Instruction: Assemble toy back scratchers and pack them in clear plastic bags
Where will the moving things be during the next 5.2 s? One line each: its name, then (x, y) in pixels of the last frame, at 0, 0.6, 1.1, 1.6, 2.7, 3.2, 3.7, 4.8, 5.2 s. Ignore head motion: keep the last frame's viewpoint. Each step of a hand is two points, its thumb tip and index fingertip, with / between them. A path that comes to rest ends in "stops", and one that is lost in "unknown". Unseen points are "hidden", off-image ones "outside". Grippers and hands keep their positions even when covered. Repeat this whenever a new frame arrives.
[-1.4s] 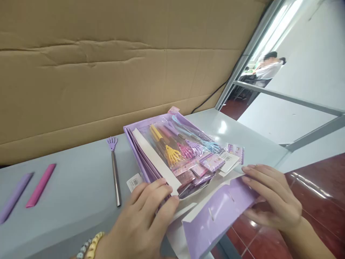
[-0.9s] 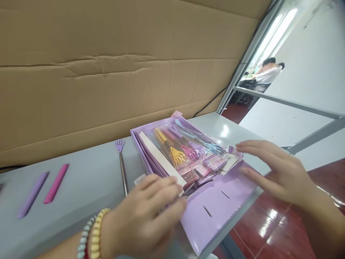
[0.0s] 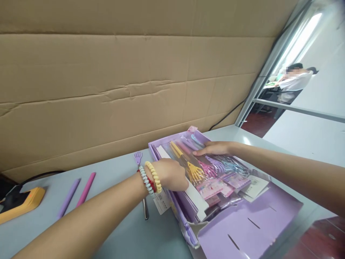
bundle of bagged back scratchers: (211, 169) (210, 172) (212, 172) (238, 169) (236, 103) (123, 197) (124, 202) stops
left hand: (183, 182)/(175, 186) (176, 174)/(169, 182) unknown
right hand: (193, 153)/(197, 157) (195, 148)/(192, 156) (201, 149)/(196, 153) (219, 150)/(213, 158) unknown

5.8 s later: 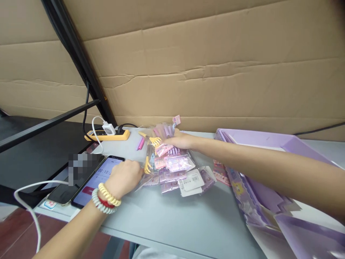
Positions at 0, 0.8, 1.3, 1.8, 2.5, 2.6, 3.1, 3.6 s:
purple cardboard display box: (280, 191) (280, 191) (280, 191) (280, 191) (280, 191) (280, 191) (319, 206) (334, 211)
bagged yellow back scratcher with white label: hidden hidden (132, 159) (142, 199) stops
bagged yellow back scratcher with pink label: (147, 165) (142, 165) (124, 137) hidden hidden hidden hidden hidden
left hand: (142, 169)/(136, 176) (137, 167)/(136, 169) (129, 127)/(131, 116) (170, 75)/(175, 70) (192, 157)/(198, 160) (191, 157)/(197, 162) (202, 156)/(206, 162) (256, 170)/(268, 178)

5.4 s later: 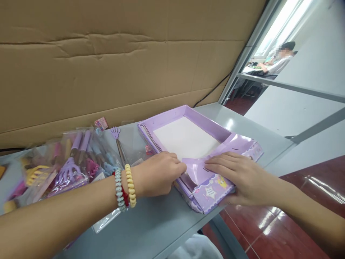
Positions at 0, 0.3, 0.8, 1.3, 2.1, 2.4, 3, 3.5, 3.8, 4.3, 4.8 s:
purple cardboard display box: (194, 151) (192, 152) (193, 151) (202, 145) (199, 128) (202, 124) (216, 130) (218, 135) stops
empty clear plastic bag: hidden hidden hidden hidden hidden hidden (127, 202) (122, 187) (122, 195) (118, 192) (127, 195)
left hand: (170, 175)/(176, 178) (174, 184)/(179, 175) (173, 183)/(172, 177) (203, 194)/(198, 185) (210, 160)/(204, 146) (221, 152)/(206, 132) unknown
right hand: (216, 195)/(205, 169) (218, 184)/(216, 183) (220, 186)/(224, 180) (212, 186)/(219, 177) (228, 150)/(230, 139) (208, 151)/(205, 133) (223, 149)/(218, 131) (130, 178)/(123, 172) (131, 182)/(123, 181) (126, 175)/(121, 171) (134, 180)/(118, 186)

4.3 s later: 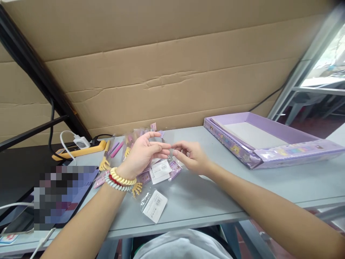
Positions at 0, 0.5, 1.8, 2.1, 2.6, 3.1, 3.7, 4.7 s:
bagged purple back scratcher: hidden hidden hidden hidden (137, 143) (163, 151) (206, 132) hidden
bagged purple back scratcher: hidden hidden hidden hidden hidden hidden (138, 140) (167, 137)
empty clear plastic bag: (174, 153) (177, 157) (171, 159) (169, 156) (178, 151) (180, 153) (182, 156) (182, 156)
left hand: (165, 147)/(161, 136) (174, 156)/(171, 143) (170, 161)/(171, 150) (147, 138)/(147, 138) (136, 144)/(131, 143) (151, 160)/(160, 148) (148, 144)/(138, 143) (142, 131)/(154, 136)
right hand: (174, 152)/(170, 151) (179, 157)/(168, 159) (172, 164)/(162, 165) (175, 160)/(165, 159) (182, 150)/(176, 150) (183, 150)/(176, 135) (210, 139)/(212, 127) (193, 141)/(186, 134)

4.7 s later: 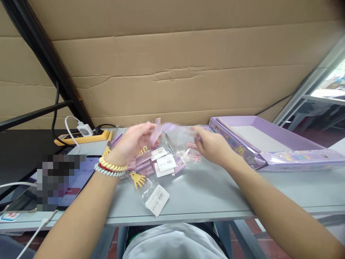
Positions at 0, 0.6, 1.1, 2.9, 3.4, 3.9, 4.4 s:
bagged purple back scratcher: (172, 132) (213, 132) (209, 132) hidden hidden hidden hidden
bagged yellow back scratcher: hidden hidden (131, 142) hidden (211, 130) stops
bagged yellow back scratcher: hidden (135, 141) (135, 141) (135, 141) (135, 141) (135, 142) (135, 125)
left hand: (150, 123)/(160, 130) (144, 142)/(138, 143) (135, 132)/(134, 138) (150, 141)/(141, 140) (156, 142)/(146, 143) (145, 146)/(144, 142) (142, 133)/(143, 126)
right hand: (198, 139)/(191, 132) (217, 137)/(214, 133) (200, 142)/(203, 138) unknown

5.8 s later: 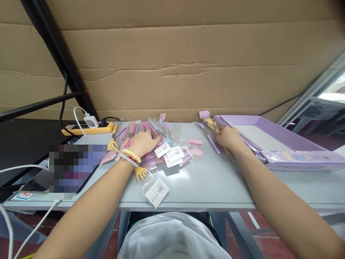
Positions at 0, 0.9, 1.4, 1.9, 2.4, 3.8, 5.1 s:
bagged yellow back scratcher: (212, 127) (214, 136) (214, 136) (214, 136) hidden (208, 124) (208, 124)
bagged pink back scratcher: hidden (147, 131) (147, 131) (147, 135) (166, 136) (210, 127) hidden
bagged pink back scratcher: (129, 135) (129, 135) (129, 135) (129, 135) (129, 135) (132, 136) (176, 137)
left hand: (161, 135)/(151, 137) (160, 137)/(149, 137) (162, 135)/(153, 139) (156, 140)/(149, 135) (161, 136)/(167, 133) (144, 137)/(132, 135) (158, 138)/(163, 139)
right hand: (217, 134)/(218, 132) (216, 129)/(214, 131) (210, 140)/(213, 144) (211, 143)/(218, 149) (197, 136)/(196, 119) (195, 140)/(192, 136) (197, 135)/(191, 128)

